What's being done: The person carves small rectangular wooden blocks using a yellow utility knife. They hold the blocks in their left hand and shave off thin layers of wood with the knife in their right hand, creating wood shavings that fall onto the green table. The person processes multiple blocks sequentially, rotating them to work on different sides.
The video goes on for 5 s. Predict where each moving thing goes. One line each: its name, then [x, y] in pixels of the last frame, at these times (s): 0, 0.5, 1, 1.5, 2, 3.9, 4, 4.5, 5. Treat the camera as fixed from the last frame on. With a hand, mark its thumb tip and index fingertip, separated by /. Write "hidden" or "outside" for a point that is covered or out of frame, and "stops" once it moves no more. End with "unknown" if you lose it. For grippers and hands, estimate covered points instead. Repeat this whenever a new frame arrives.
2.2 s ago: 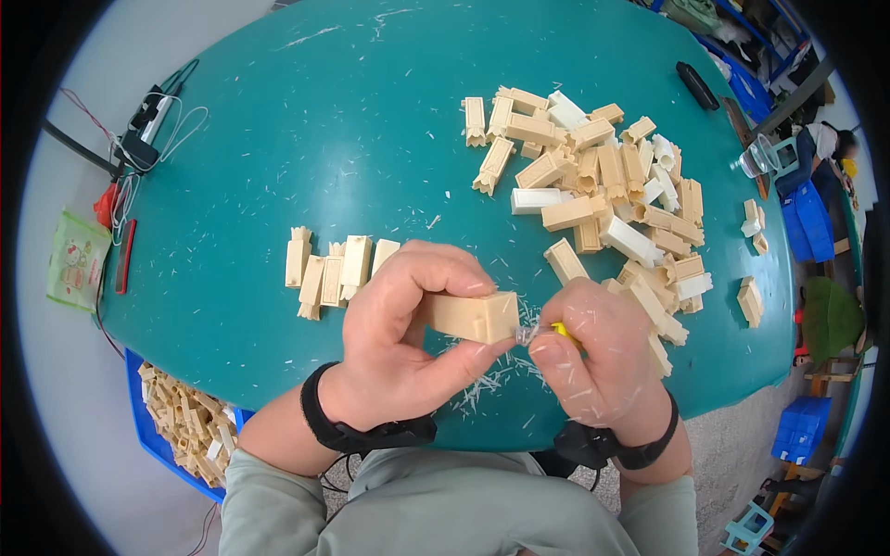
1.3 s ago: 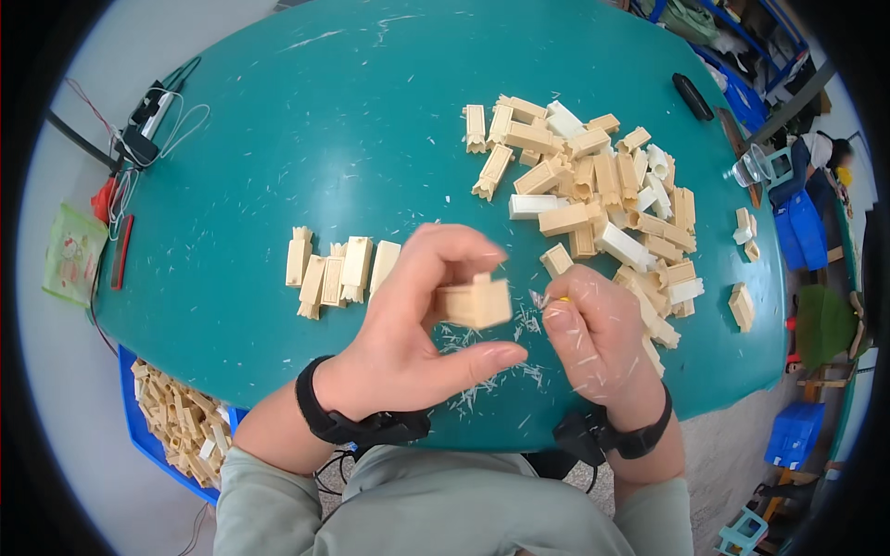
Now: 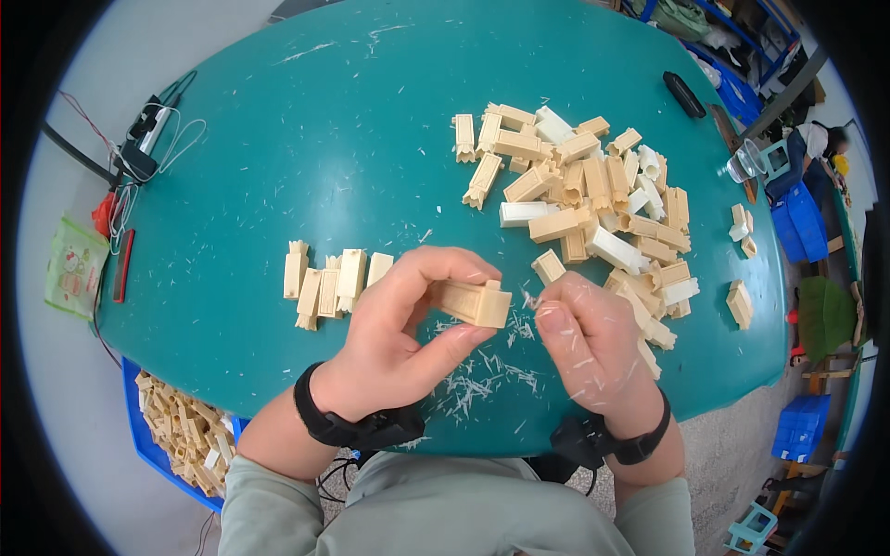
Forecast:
yellow utility knife: [548, 304] [545, 306] [566, 318] [584, 309] [628, 258] [594, 322] [565, 335] [584, 320] [543, 333]
beige rectangular block: [470, 302] [477, 310] [469, 270] [501, 311] [422, 274] hidden hidden [418, 274] [418, 274]
white rectangular block: [617, 250] [617, 250] [617, 250] [617, 250] [609, 247] [484, 325] [476, 309] [517, 257] [522, 265]
left hand: [482, 333]/[484, 279] [475, 326]/[481, 306] [459, 267]/[446, 225] [489, 300]/[493, 292] [408, 290]/[404, 267] [497, 335]/[476, 273] [489, 320]/[469, 260] [482, 316]/[491, 287] [483, 335]/[485, 305]
right hand: [533, 309]/[547, 323] [521, 304]/[548, 318] [509, 333]/[529, 304] [534, 303]/[540, 294] [616, 260]/[633, 240] [519, 350]/[535, 298] [499, 362]/[517, 307] [538, 334]/[563, 297] [503, 347]/[530, 336]

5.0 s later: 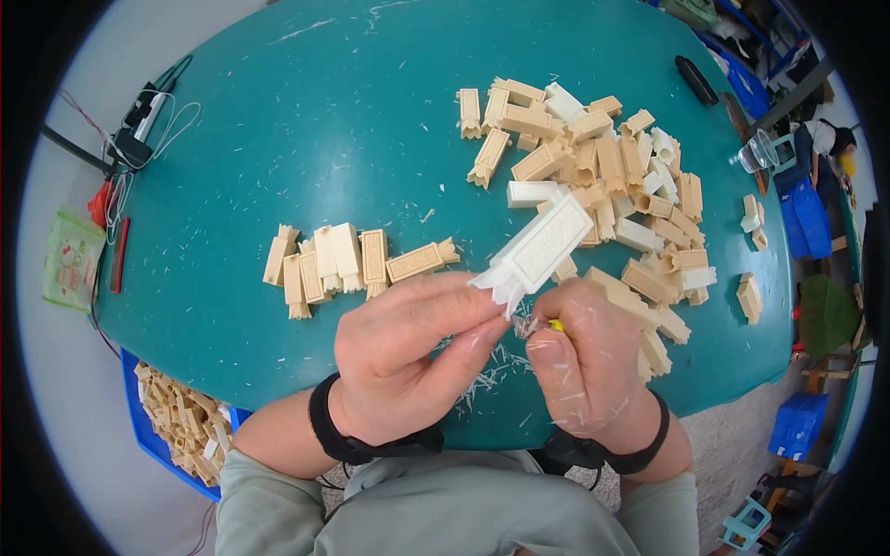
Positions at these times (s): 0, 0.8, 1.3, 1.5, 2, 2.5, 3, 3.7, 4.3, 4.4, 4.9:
yellow utility knife: [555, 325] [563, 310] [587, 316] [575, 313] [549, 319] [554, 321] [553, 323] [572, 327] [577, 281] [576, 281] [577, 324]
white rectangular block: [535, 250] [537, 258] [526, 288] [470, 289] [462, 303] [464, 307] [468, 314] [475, 330] [511, 405] [502, 340] [474, 314]
left hand: [489, 326]/[493, 294] [491, 331]/[488, 296] [501, 314]/[512, 248] [495, 323]/[483, 259] [486, 325]/[454, 275] [485, 324]/[449, 282] [487, 331]/[456, 289] [506, 369]/[484, 305] [518, 416]/[524, 365] [513, 386]/[518, 315] [502, 357]/[493, 276]
right hand: [512, 341]/[540, 328] [529, 322]/[553, 308] [530, 309]/[554, 265] [532, 323]/[547, 288] [518, 332]/[536, 325] [514, 335]/[544, 327] [511, 336]/[545, 329] [537, 341]/[564, 334] [546, 290]/[573, 297] [559, 287]/[577, 297] [541, 343]/[563, 329]

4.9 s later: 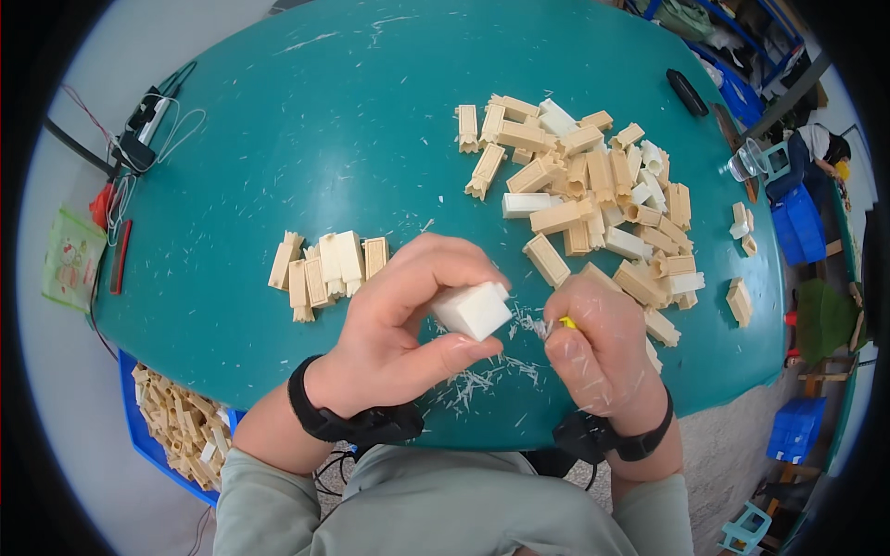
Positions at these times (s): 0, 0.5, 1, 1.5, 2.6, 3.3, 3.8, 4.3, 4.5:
yellow utility knife: [566, 322] [559, 329] [560, 297] [530, 311] [528, 315] [570, 315] [577, 320] [582, 318] [612, 295]
white rectangular block: [471, 309] [482, 315] [481, 320] [483, 314] [486, 319] [467, 278] [499, 326] [494, 329] [439, 273]
left hand: [497, 353]/[488, 279] [493, 348]/[489, 297] [497, 359]/[482, 296] [471, 314]/[476, 314] [468, 336]/[478, 324] [477, 290]/[440, 256] [501, 342]/[503, 263] [503, 321]/[508, 276] [439, 281]/[443, 249]
right hand: [533, 339]/[553, 329] [516, 340]/[553, 328] [550, 304]/[565, 312] [526, 317]/[542, 334] [529, 321]/[542, 345] [513, 331]/[530, 297] [520, 327]/[533, 307] [528, 321]/[542, 303] [560, 284]/[570, 284]

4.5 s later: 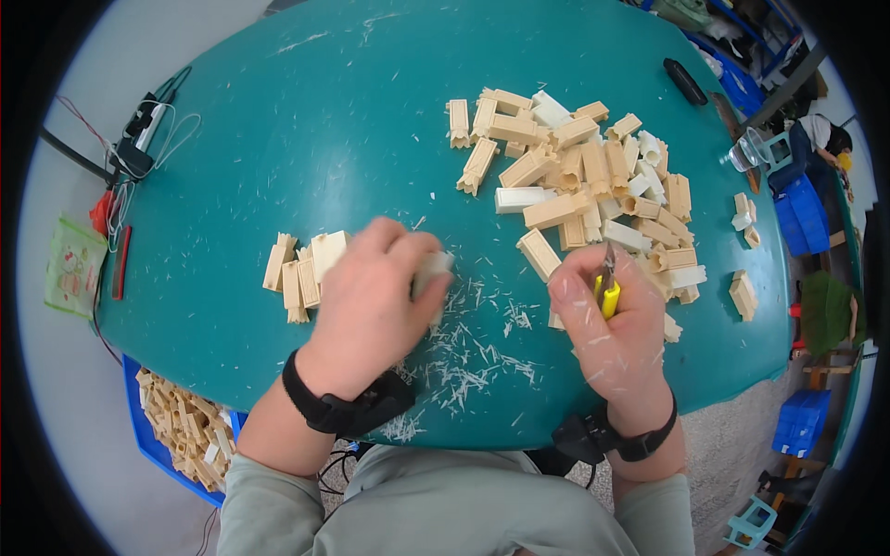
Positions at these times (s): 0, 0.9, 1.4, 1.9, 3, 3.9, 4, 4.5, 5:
yellow utility knife: [606, 292] [636, 272] [584, 309] [540, 314] [596, 279] [553, 314] [547, 315] [538, 322] [538, 323]
white rectangular block: [430, 271] hidden hidden hidden hidden hidden hidden [439, 250] [439, 250]
white rectangular block: [523, 200] [523, 213] [510, 310] [515, 254] [519, 265] [457, 292] [443, 292] [448, 307] [449, 309]
left hand: [430, 279]/[433, 246] [504, 244]/[503, 206] [510, 328]/[505, 243] [479, 304]/[473, 280] [482, 321]/[464, 308] [486, 317]/[477, 260] [478, 313]/[456, 263] [477, 324]/[441, 283] [476, 331]/[446, 289]
right hand: [551, 281]/[562, 280] [586, 251]/[588, 254] [524, 314]/[545, 295] [518, 327]/[524, 322] [557, 283]/[558, 290] [517, 329]/[530, 303] [514, 333]/[530, 317] [503, 333]/[530, 328] [499, 335]/[534, 329]

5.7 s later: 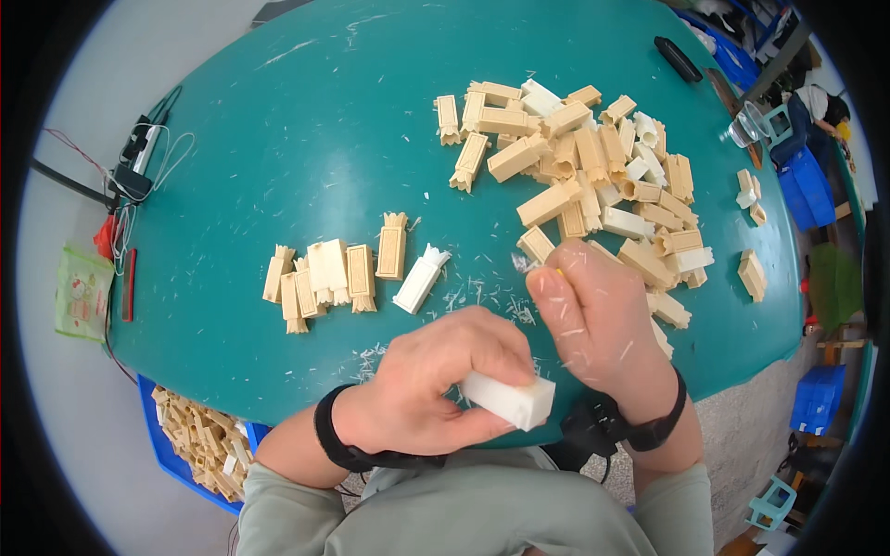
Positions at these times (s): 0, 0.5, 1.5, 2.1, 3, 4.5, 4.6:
yellow utility knife: [553, 272] [546, 326] [549, 311] [557, 317] [540, 303] [591, 283] [587, 288]
white rectangular block: [506, 398] [454, 332] [449, 315] [466, 328] [466, 305] [369, 251] [369, 251]
beige rectangular block: [517, 157] [517, 157] [517, 157] [517, 157] [517, 157] [511, 314] [509, 317]
left hand: [525, 416]/[515, 384] [482, 361]/[465, 308] [485, 347]/[465, 290] [481, 355]/[471, 304] [474, 319]/[466, 288] [522, 326]/[499, 234] [520, 330]/[497, 238]
right hand: [521, 291]/[552, 299] [505, 345]/[544, 332] [519, 327]/[542, 322] [511, 332]/[550, 318] [511, 309]/[539, 319] [553, 283]/[558, 277] [545, 291]/[554, 280]

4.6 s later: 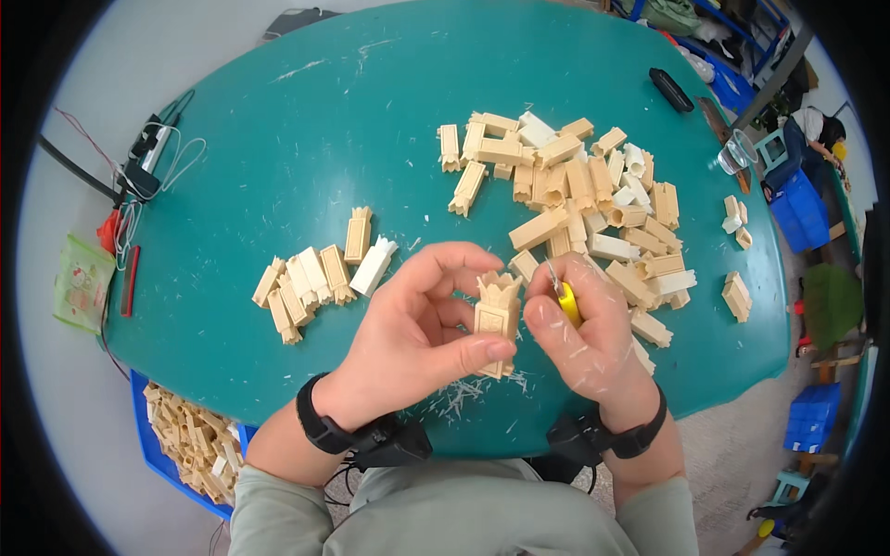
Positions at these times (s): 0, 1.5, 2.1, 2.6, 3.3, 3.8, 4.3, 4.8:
yellow utility knife: [567, 302] [551, 309] [568, 322] [556, 319] [530, 317] [529, 321] [535, 322] [534, 327]
beige rectangular block: [496, 324] [487, 324] [485, 294] [478, 296] [444, 287] [446, 296] [445, 300] [448, 305]
left hand: [506, 337]/[488, 256] [476, 329]/[471, 287] [468, 316]/[447, 256] [479, 331]/[494, 272] [472, 318]/[438, 268] [474, 325]/[439, 279] [478, 331]/[444, 278] [478, 334]/[451, 285]
right hand: [529, 303]/[539, 295] [518, 320]/[542, 315] [507, 341]/[528, 289] [514, 327]/[527, 283] [500, 327]/[521, 326] [498, 328]/[522, 327] [501, 335]/[528, 330] [497, 339]/[529, 330]

